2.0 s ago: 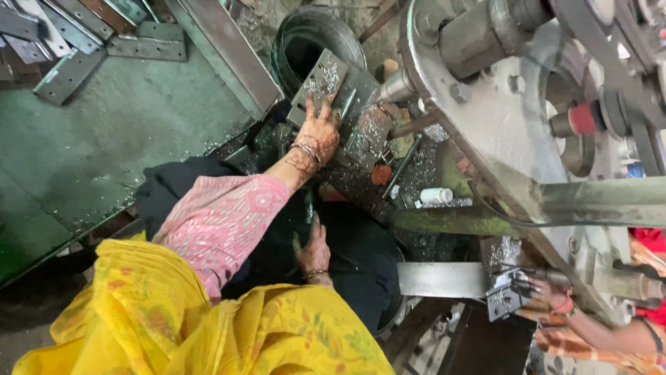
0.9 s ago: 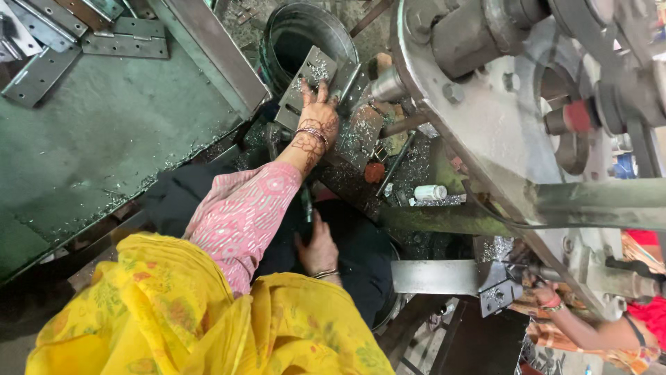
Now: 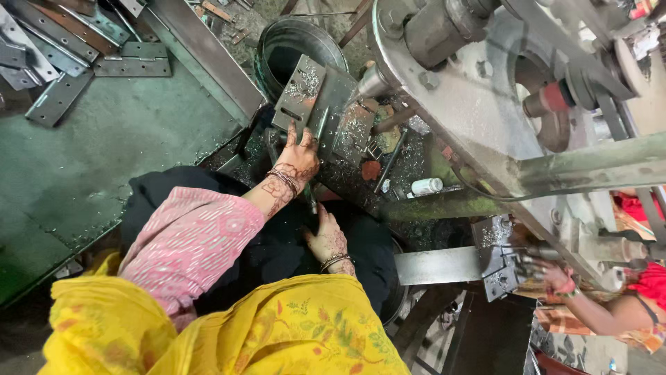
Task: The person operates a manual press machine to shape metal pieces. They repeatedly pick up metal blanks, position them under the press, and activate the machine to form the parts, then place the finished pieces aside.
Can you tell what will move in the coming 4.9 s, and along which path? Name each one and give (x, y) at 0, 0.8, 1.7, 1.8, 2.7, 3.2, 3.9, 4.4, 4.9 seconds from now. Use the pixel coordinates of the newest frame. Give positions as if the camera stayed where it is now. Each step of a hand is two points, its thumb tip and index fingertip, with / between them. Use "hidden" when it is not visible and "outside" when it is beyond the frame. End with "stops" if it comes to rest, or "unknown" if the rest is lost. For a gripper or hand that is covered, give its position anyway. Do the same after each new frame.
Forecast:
steel hinge: (323, 125) (350, 144) (327, 120) (328, 122) (329, 112) (330, 113) (335, 105) (332, 98) (336, 93)
bent metal lever handle: (311, 200) (310, 198) (310, 198) (305, 207) (305, 204) (301, 211) (300, 215) (306, 203) (306, 201)
left hand: (309, 164)/(306, 155) (330, 115)/(334, 107) (312, 153)/(314, 143) (314, 151)/(317, 138) (320, 144)/(316, 135) (325, 144)/(320, 138) (324, 135)/(322, 130) (318, 140)/(317, 129) (320, 130)/(320, 119)
right hand: (303, 231)/(318, 202) (355, 166)/(363, 158) (304, 232)/(322, 200) (296, 239)/(316, 212) (294, 235)/(313, 207) (289, 237)/(309, 210) (289, 242)/(308, 216) (301, 237)/(316, 207) (299, 232)/(315, 204)

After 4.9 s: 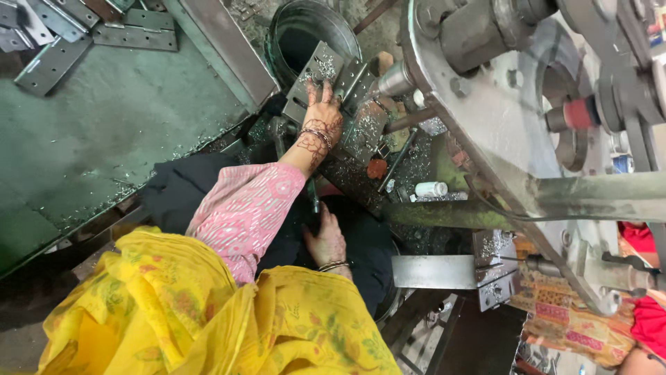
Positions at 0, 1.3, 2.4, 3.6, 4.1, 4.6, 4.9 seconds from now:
steel hinge: (53, 65) (70, 57) (279, 98) (338, 112) (341, 99) (346, 90) (348, 86)
bent metal lever handle: (313, 196) (315, 198) (317, 193) (304, 201) (300, 203) (309, 194) (301, 200)
left hand: (334, 122)/(334, 110) (70, 75)/(65, 65) (241, 92)/(251, 57) (318, 143)/(320, 133) (322, 130)/(320, 118) (328, 120)/(329, 114) (327, 125)/(332, 108)
right hand: (303, 228)/(322, 201) (308, 225)/(322, 198) (308, 221)/(325, 194) (289, 229)/(311, 203) (286, 226)/(308, 203) (301, 227)/(319, 199) (285, 227)/(307, 203)

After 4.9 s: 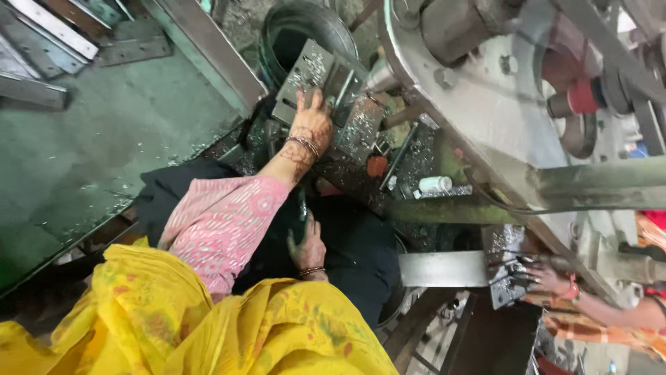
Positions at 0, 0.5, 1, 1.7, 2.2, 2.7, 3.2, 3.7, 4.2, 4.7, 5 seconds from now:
steel hinge: (342, 91) (345, 84) (345, 88) (345, 87) (334, 126) (350, 153) (332, 143) (335, 118) (336, 114) (339, 98) (338, 93)
bent metal lever handle: (303, 207) (306, 205) (311, 201) (311, 203) (323, 201) (319, 199) (319, 199) (316, 197) (309, 204) (305, 205) (312, 195)
left hand: (326, 130)/(330, 113) (330, 115)/(332, 101) (327, 115)/(331, 105) (328, 118)/(331, 106) (317, 160)/(317, 147) (331, 132)/(333, 123) (319, 116)/(322, 108) (319, 143)/(322, 133) (320, 142)/(319, 132) (322, 135)/(322, 123) (325, 126)/(323, 118)
right hand: (288, 234)/(309, 209) (293, 234)/(315, 208) (302, 236)/(320, 206) (301, 238)/(321, 207) (311, 233)/(329, 202) (345, 190)/(361, 175) (341, 178)/(345, 158) (317, 215)/(333, 185) (295, 233)/(316, 207) (289, 237)/(310, 212) (304, 231)/(322, 202)

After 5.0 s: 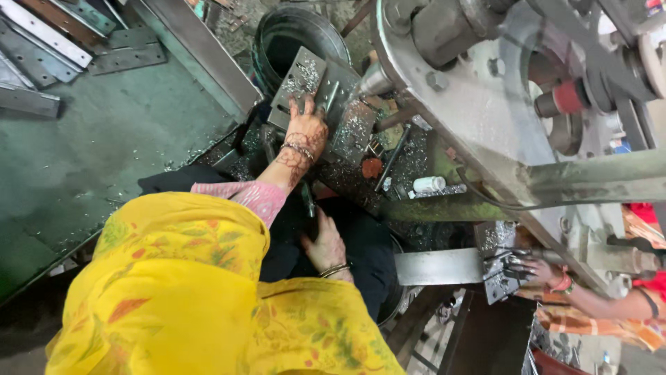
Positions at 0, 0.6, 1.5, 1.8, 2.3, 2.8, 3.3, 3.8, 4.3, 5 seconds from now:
steel hinge: (330, 100) (336, 100) (334, 86) stops
bunch of steel hinges: hidden hidden hidden outside outside outside outside outside outside (107, 111)
left hand: (319, 133)/(316, 125) (316, 141)/(315, 129) (302, 109)/(302, 97) (126, 101)/(113, 89) outside outside outside outside outside (135, 108)/(97, 103)

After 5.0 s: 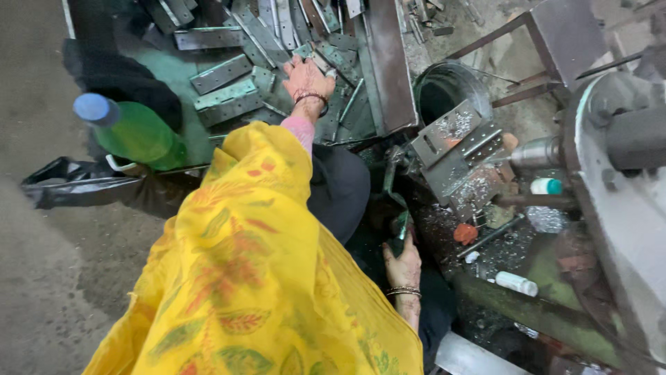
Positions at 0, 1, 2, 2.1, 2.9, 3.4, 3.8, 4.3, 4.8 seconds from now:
steel hinge: hidden (236, 136) (264, 135) (261, 136) (448, 161) (454, 169) (454, 168) (456, 165) (459, 162)
bent metal lever handle: (402, 226) (403, 223) (401, 226) (403, 225) (409, 219) (409, 219) (392, 224) (386, 224) (397, 224)
bunch of steel hinges: (310, 69) (331, 63) stops
greenish steel hinge: (229, 103) (263, 85) (275, 82) stops
left hand: (329, 77)/(308, 60) (287, 127)/(278, 100) (251, 134)/(256, 116) (247, 129)/(252, 109) (444, 146)/(462, 133) (423, 189)/(433, 178) (424, 185)/(430, 178) (419, 187)/(431, 179) (432, 182)/(434, 174)
right hand: (385, 245)/(410, 229) (386, 241)/(411, 225) (383, 243)/(408, 228) (383, 242)/(409, 229) (379, 246)/(413, 224) (379, 244)/(412, 224) (364, 243)/(396, 229) (360, 241)/(391, 231) (372, 249)/(401, 235)

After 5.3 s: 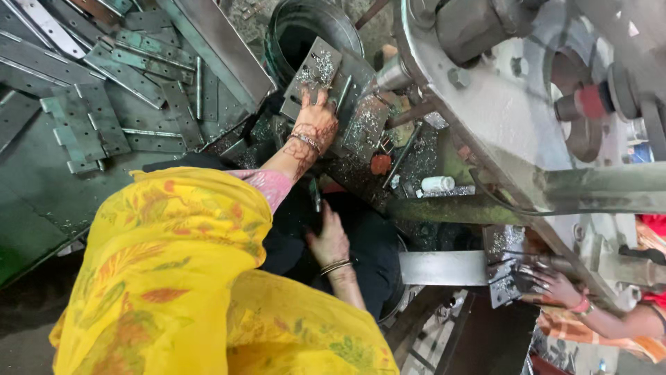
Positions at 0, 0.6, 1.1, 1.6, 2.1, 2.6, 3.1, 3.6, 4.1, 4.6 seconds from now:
steel hinge: (342, 97) (347, 90) (352, 78) (338, 99) (334, 111) (360, 135) (338, 118) (336, 108) (338, 106) (340, 100)
bent metal lever handle: (315, 196) (310, 201) (302, 206) (316, 190) (318, 190) (319, 189) (319, 189) (312, 196) stops
left hand: (327, 128)/(326, 120) (326, 130)/(327, 114) (326, 113)/(331, 97) (316, 147)/(313, 137) (319, 146)/(318, 136) (338, 112)/(342, 101) (316, 146)/(319, 126) (321, 137)/(324, 130) (324, 135)/(323, 124) (331, 136)/(325, 125)
right hand: (305, 230)/(324, 200) (297, 230)/(318, 202) (287, 230)/(308, 205) (308, 225)/(327, 192) (309, 222)/(327, 191) (355, 165)/(370, 152) (328, 159)/(332, 142) (300, 231)/(323, 201) stops

